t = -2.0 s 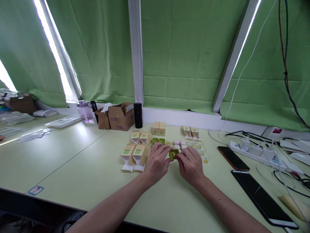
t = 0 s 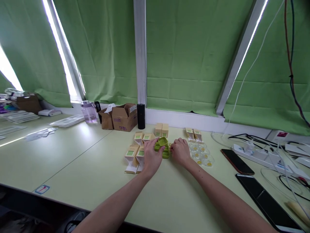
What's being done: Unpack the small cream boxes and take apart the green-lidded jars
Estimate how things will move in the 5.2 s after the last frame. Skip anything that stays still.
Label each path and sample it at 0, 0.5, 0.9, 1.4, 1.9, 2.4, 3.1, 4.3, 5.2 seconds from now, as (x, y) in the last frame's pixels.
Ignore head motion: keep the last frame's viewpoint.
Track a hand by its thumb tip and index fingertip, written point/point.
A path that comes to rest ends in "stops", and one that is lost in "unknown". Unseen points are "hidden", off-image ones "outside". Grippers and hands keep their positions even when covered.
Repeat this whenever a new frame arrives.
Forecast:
green square jar lid: (162, 142) (161, 140) (164, 142) (161, 139) (158, 137) (157, 153) (158, 154) hidden (155, 153)
left hand: (162, 146)/(160, 138) (162, 145)/(159, 137) (161, 141)/(162, 145) (157, 140)/(159, 143) (157, 142)/(158, 142) (154, 153)/(154, 157) (154, 156)/(155, 158) (156, 144)/(158, 142) (173, 168)/(171, 170)
right hand: (173, 148)/(172, 150) (176, 148)/(174, 151) (177, 171)/(174, 173) (177, 172)/(174, 174) (176, 171)/(174, 174) (175, 172)/(173, 174) (176, 171)/(174, 174) (176, 171)/(174, 174) (182, 150)/(178, 146)

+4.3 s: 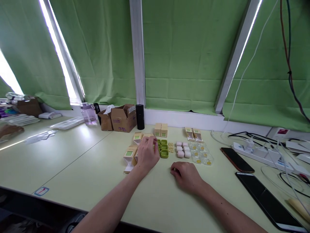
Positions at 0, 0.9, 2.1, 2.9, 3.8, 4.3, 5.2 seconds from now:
small cream box with green label: (164, 131) (164, 131) (164, 132) (177, 163) (176, 164) (176, 164) (177, 159)
left hand: (155, 144)/(157, 142) (172, 167)/(170, 169) (172, 167)/(171, 168) (171, 160)/(173, 162) (165, 159)/(171, 155) (163, 167)/(170, 150) (175, 166)/(175, 153)
right hand: (175, 171)/(173, 174) (181, 149)/(177, 145) (168, 135)/(167, 131) (181, 167)/(182, 155) (185, 165)/(183, 154) (188, 159)/(185, 152) (184, 162)/(185, 151)

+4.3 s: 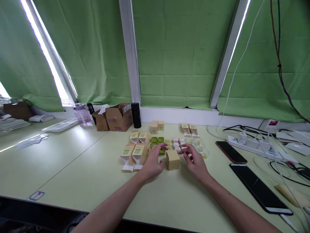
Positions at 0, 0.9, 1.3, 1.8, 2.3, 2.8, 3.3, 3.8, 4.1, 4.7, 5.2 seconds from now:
left hand: (160, 163)/(167, 147) (172, 162)/(171, 149) (173, 161)/(175, 155) (174, 163)/(175, 154) (175, 165)/(175, 154) (175, 168)/(176, 154) (171, 164)/(173, 155) (171, 163)/(174, 151) (172, 165)/(173, 148) stops
right hand: (184, 154)/(181, 147) (180, 158)/(181, 147) (179, 161)/(180, 147) (179, 160)/(179, 148) (179, 159)/(180, 149) (187, 154)/(183, 147) (187, 148)/(188, 144) (191, 149)/(188, 142) (191, 155)/(182, 149) (185, 157)/(180, 154) (183, 161)/(177, 156)

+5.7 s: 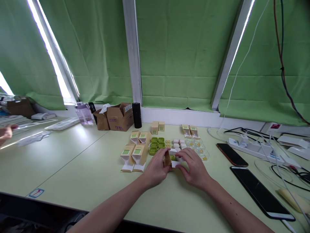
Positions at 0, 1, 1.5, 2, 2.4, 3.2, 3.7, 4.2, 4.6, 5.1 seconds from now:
small cream box with green label: (170, 159) (174, 156) (174, 156) (172, 154) (168, 147) (166, 144) (167, 147) (175, 152) (177, 149) (176, 150)
clear jar with green lid: (174, 158) (177, 157) (178, 156) (178, 154) (184, 154) (179, 163) (179, 164) stops
left hand: (170, 167)/(171, 150) (168, 163)/(175, 150) (168, 161)/(175, 149) (166, 160)/(172, 146) (162, 155)/(163, 140) (164, 148)/(158, 139) (161, 146)/(164, 144) (167, 151)/(169, 143) (173, 162)/(172, 145) (172, 159)/(171, 145)
right hand: (180, 165)/(176, 158) (180, 158)/(178, 157) (180, 156)/(181, 160) (184, 153)/(184, 156) (190, 148)/(189, 150) (181, 156)/(181, 159) (180, 157)/(178, 154) (179, 155)/(177, 154) stops

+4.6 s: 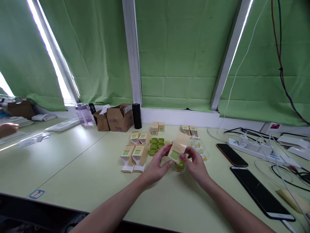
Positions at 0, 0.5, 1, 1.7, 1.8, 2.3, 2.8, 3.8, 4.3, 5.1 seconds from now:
small cream box with green label: (177, 150) (176, 150) (176, 150) (179, 148) (179, 148) (176, 150) (177, 150) (178, 154) (177, 153) (169, 149)
left hand: (173, 162)/(172, 145) (172, 160)/(171, 145) (170, 160)/(171, 146) (171, 165)/(171, 146) (170, 166)/(171, 147) (173, 159)/(172, 149) (172, 157)/(171, 148) (170, 160)/(174, 151) (171, 155)/(171, 153) (158, 148)/(159, 149)
right hand: (180, 153)/(181, 153) (178, 155)/(179, 153) (179, 154)/(179, 153) (184, 151)/(179, 150) (184, 151)/(179, 151) (180, 154)/(180, 152) (180, 154)/(178, 149) (182, 152)/(179, 151) (180, 153)/(178, 152) (186, 151)/(184, 149)

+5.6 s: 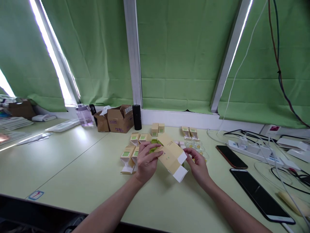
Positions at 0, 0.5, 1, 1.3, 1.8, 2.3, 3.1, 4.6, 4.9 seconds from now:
small cream box with green label: (172, 156) (161, 140) (162, 142) (161, 142) (170, 127) (177, 131) (177, 131) stops
clear jar with green lid: (179, 167) (179, 167) (179, 167) (179, 167) (179, 167) (179, 167) (179, 167) (181, 153) (181, 152)
left hand: (159, 152)/(163, 155) (160, 147)/(156, 148) (161, 146)/(157, 152) (160, 145)/(155, 153) (159, 145)/(159, 145) (163, 149)/(163, 151) (163, 150)/(165, 153) (170, 144)/(171, 148) (170, 149)/(171, 152)
right hand: (185, 153)/(182, 153) (182, 158)/(179, 153) (176, 158)/(170, 158) (174, 159)/(169, 159) (179, 132)/(178, 134) (180, 134)/(178, 135) (183, 135)/(183, 136) (186, 152)/(179, 149) (187, 149)/(182, 151)

